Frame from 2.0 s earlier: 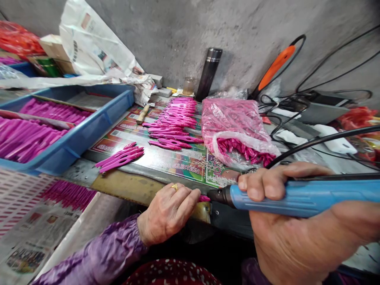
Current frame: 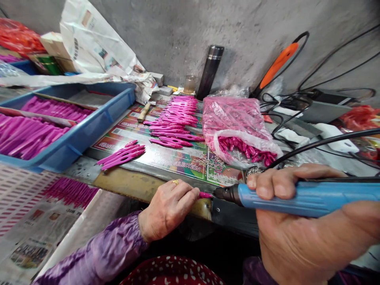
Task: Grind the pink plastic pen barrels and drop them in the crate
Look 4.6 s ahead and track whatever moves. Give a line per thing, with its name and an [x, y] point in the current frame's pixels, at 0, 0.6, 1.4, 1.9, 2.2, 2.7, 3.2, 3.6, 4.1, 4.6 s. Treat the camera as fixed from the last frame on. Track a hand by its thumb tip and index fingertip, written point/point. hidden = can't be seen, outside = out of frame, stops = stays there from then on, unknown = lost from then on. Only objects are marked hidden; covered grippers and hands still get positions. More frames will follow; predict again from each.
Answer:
blue corded electric rotary tool: [309, 199] [314, 198] [313, 199] [312, 199] [311, 199] [332, 214] [315, 246] [282, 249] [269, 250] [258, 251]
pink plastic pen barrel: [201, 195] [201, 195] [202, 195] [203, 195] [203, 196] [200, 197] [178, 215] [176, 237] [180, 236] [182, 228]
left hand: [197, 197]/[200, 195] [197, 198]/[201, 194] [195, 198]/[203, 193] [196, 198]/[203, 193] [196, 198]/[201, 195] [196, 198]/[199, 198] [190, 215]/[186, 218] [193, 223]/[187, 224] [194, 221]/[189, 224] [195, 216]/[186, 224]

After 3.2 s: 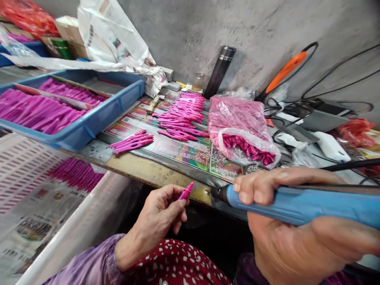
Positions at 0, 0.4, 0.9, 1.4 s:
blue corded electric rotary tool: [303, 206] [278, 207] [268, 208] [259, 210]
pink plastic pen barrel: [183, 198] [180, 216] [183, 216] [185, 210]

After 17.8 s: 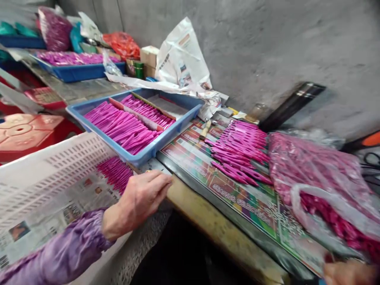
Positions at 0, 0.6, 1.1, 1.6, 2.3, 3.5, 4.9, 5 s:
pink plastic pen barrel: [233, 177] [233, 177] [234, 184] [241, 189] [257, 211] [289, 249] [289, 252] [290, 253]
left hand: [168, 182]/[171, 185] [228, 174]/[228, 178] [230, 182]/[226, 182] [238, 190]/[235, 191] [266, 217]/[266, 219] [289, 247]/[283, 247] [281, 249]/[281, 246] [279, 248]/[283, 247]

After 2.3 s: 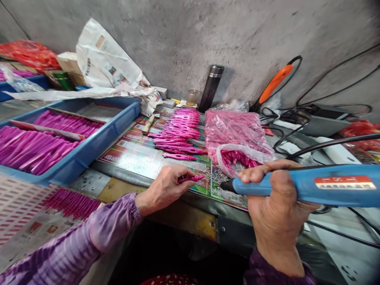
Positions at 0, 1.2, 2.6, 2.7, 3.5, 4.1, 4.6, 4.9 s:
blue corded electric rotary tool: [306, 186] [315, 198] [331, 210] [332, 211] [340, 213] [343, 216] stops
pink plastic pen barrel: [189, 179] [207, 197] [211, 199] stops
left hand: [194, 181]/[196, 182] [205, 195]/[206, 197] [205, 199]/[207, 198] stops
right hand: [273, 168]/[274, 168] outside/[306, 180] outside/[315, 192] outside/[315, 192] outside/[315, 189] outside/[324, 194] outside/[322, 195] outside/[321, 196]

